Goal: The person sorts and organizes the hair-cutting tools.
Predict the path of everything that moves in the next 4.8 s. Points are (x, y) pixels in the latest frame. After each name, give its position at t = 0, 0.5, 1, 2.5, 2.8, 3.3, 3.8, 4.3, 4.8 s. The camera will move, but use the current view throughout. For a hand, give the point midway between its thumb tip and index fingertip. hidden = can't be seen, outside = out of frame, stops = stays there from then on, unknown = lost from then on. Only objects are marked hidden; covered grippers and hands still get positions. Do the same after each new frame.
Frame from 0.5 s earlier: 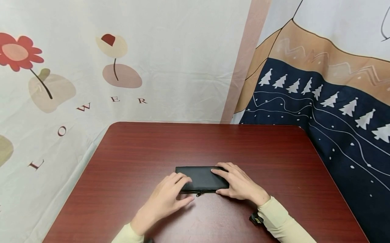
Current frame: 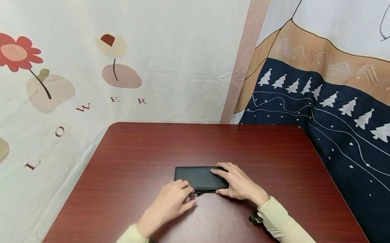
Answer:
left hand: (189, 199) (191, 198) (192, 195) (190, 195) (184, 195) (173, 195) (171, 194) (167, 191) (164, 184)

